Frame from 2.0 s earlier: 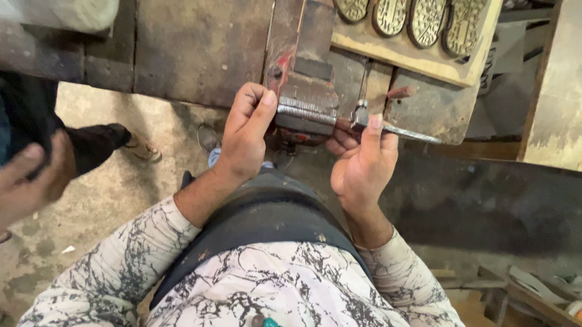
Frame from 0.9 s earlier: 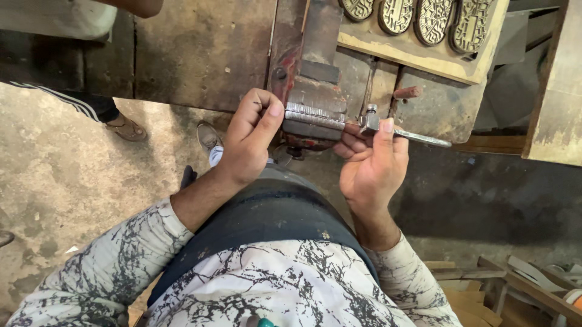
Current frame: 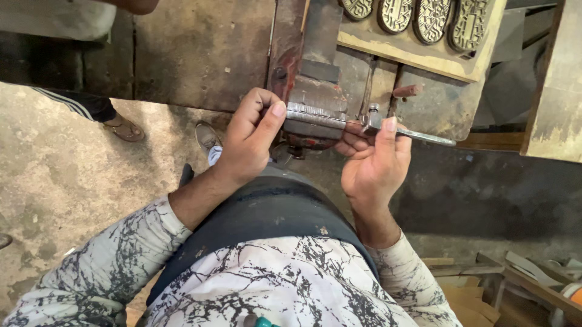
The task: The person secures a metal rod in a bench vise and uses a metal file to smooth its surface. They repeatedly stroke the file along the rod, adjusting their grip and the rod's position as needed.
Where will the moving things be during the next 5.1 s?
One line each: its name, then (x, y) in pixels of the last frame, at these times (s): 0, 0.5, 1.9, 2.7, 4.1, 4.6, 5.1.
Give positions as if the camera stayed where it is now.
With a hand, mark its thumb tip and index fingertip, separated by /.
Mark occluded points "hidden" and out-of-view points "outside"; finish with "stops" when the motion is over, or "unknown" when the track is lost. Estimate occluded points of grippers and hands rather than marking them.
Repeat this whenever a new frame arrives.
left hand: (280, 109)/(283, 114) (281, 109)/(281, 112) (286, 105)/(285, 110) (284, 106)/(285, 111) (278, 103)/(284, 109) (279, 149)/(274, 140) (327, 162)/(326, 161)

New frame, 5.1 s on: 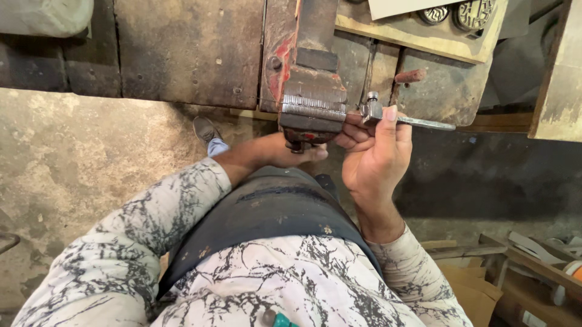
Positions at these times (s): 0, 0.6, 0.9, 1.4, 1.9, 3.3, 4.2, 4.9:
metal rod with clamp head and thin wire: (404, 120) (405, 122) (401, 119) (402, 120) (403, 118) (408, 117) (404, 124) (392, 139)
steel vise handle bar: (295, 149) (279, 140) (279, 140) (279, 140) (277, 141) (283, 138) (270, 143) (262, 152)
left hand: (325, 156)/(324, 155) (278, 114)/(272, 111) (286, 94)/(287, 104) (272, 105)/(276, 105) (288, 156)/(282, 132) (286, 153)/(277, 146) (283, 148)/(269, 148) (281, 168)/(263, 163)
right hand: (395, 112)/(379, 108) (400, 114)/(384, 109) (397, 112)/(381, 106) (398, 113)/(382, 105) (399, 112)/(381, 109) (405, 110)/(388, 107) (409, 117)/(394, 109) (402, 143)/(386, 137)

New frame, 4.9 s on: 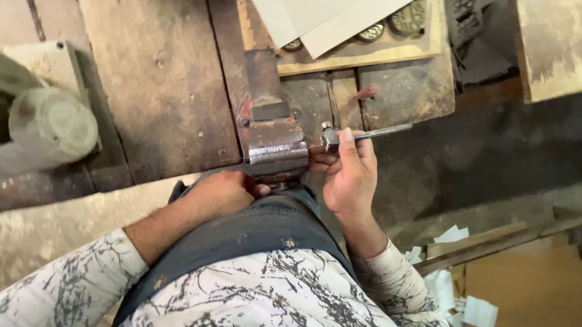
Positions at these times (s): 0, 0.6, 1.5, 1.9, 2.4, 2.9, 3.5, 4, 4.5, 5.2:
metal rod with clamp head and thin wire: (364, 135) (340, 127) (340, 127) (340, 127) (340, 127) (361, 111) (360, 112) (354, 117) (353, 108) (351, 106)
thin metal file with reddish handle: (366, 93) (366, 93) (409, 91) (408, 131) (320, 120) (313, 118) (312, 121) (308, 127) (304, 113) (315, 122)
steel vise handle bar: (260, 188) (238, 191) (242, 165) stops
left hand: (268, 195)/(255, 197) (221, 198)/(205, 194) (174, 198)/(154, 194) (173, 134)/(158, 127) (294, 33)/(281, 46) (335, 26)/(349, 67) (337, 9)/(347, 68) (338, 12)/(346, 72) (333, 11)/(348, 68) (345, 29)/(341, 71)
right hand: (354, 137)/(341, 137) (378, 92)/(386, 90) (419, 74)/(422, 76) (397, 136)/(390, 111) (321, 146)/(320, 132) (311, 141)/(320, 128) (309, 145)/(314, 130) (303, 141)/(307, 123) (299, 142)/(304, 125) (311, 149)/(321, 132)

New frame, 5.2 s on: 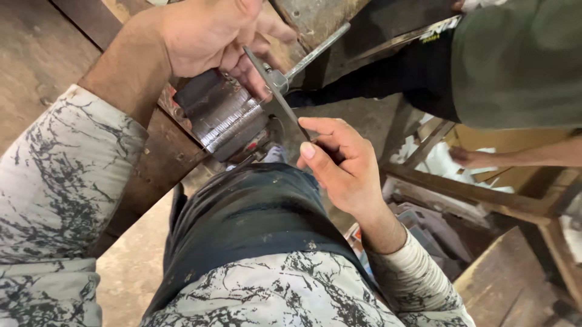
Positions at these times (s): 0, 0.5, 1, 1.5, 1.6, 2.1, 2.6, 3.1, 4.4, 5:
metal rod with clamp head and thin wire: (306, 61) (298, 52) (300, 53) (299, 55) (305, 58) (307, 53) (307, 55) (309, 50) (306, 50) (308, 58)
thin metal file with reddish handle: (291, 114) (284, 114) (279, 111) (271, 102) (281, 115) (272, 101) (278, 105) (274, 117) (275, 114) (274, 127)
left hand: outside/(281, 39) (257, 13)/(250, 52) (245, 39)/(252, 57) (245, 34)/(266, 58) (246, 33)/(273, 63) (254, 21)/(275, 64) (256, 24)/(274, 65) (243, 42)/(274, 60) (255, 19)/(275, 60) (246, 26)/(261, 67)
right hand: (307, 149)/(304, 124) (305, 151)/(299, 122) (302, 146)/(295, 123) (296, 142)/(289, 119) (296, 142)/(286, 119) (297, 146)/(289, 124) (300, 147)/(294, 124) (291, 146)/(280, 124) (297, 150)/(290, 129) (285, 146)/(275, 123)

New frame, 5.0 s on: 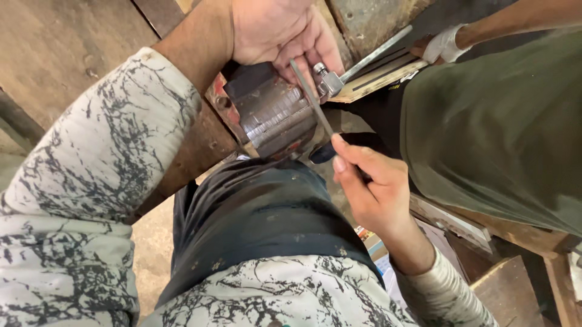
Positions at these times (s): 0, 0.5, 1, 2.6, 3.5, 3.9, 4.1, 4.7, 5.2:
metal rod with clamp head and thin wire: (364, 63) (362, 53) (356, 60) (325, 56) stops
thin metal file with reddish handle: (326, 124) (314, 98) (324, 125) (317, 104) (315, 115) (307, 88) (312, 113) (301, 86) (309, 128)
left hand: (314, 20)/(316, 63) (314, 31)/(329, 68) (331, 6)/(335, 73) (297, 15)/(284, 18) (287, 34)/(267, 33) unknown
right hand: (333, 146)/(329, 121) (330, 147)/(326, 126) (339, 163)/(336, 141) (330, 137)/(344, 135) (327, 139)/(337, 140) (321, 125)/(332, 127) (322, 138)/(333, 140) (319, 128)/(331, 132) (314, 141)/(325, 145)

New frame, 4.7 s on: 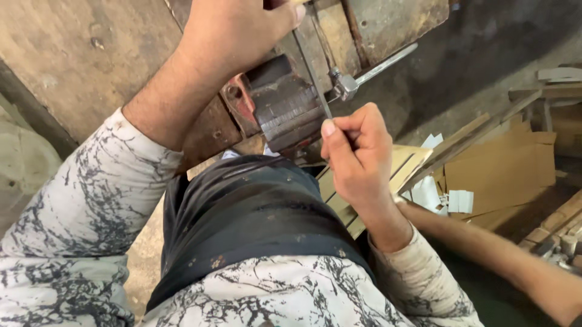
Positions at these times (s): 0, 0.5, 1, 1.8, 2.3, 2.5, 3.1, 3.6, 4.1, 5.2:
thin metal file with reddish handle: (320, 93) (326, 136) (312, 95) (318, 126) (309, 99) (320, 135) (308, 95) (319, 127) (307, 94) (305, 93)
left hand: (297, 22)/(280, 20) (310, 48)/(285, 49) (296, 29)/(280, 24) (297, 40)/(272, 43) (284, 30)/(263, 32) (303, 54)/(276, 57) (280, 23)/(259, 29) (307, 51)/(281, 57) (280, 33)/(259, 38) (277, 19)/(254, 21)
right hand: (333, 136)/(343, 141) (328, 148)/(338, 154) (327, 140)/(337, 147) (324, 148)/(334, 155) (326, 146)/(334, 149) (325, 152)/(335, 158) (321, 133)/(330, 139) (323, 152)/(333, 158) (321, 138)/(330, 145) (318, 128)/(327, 135)

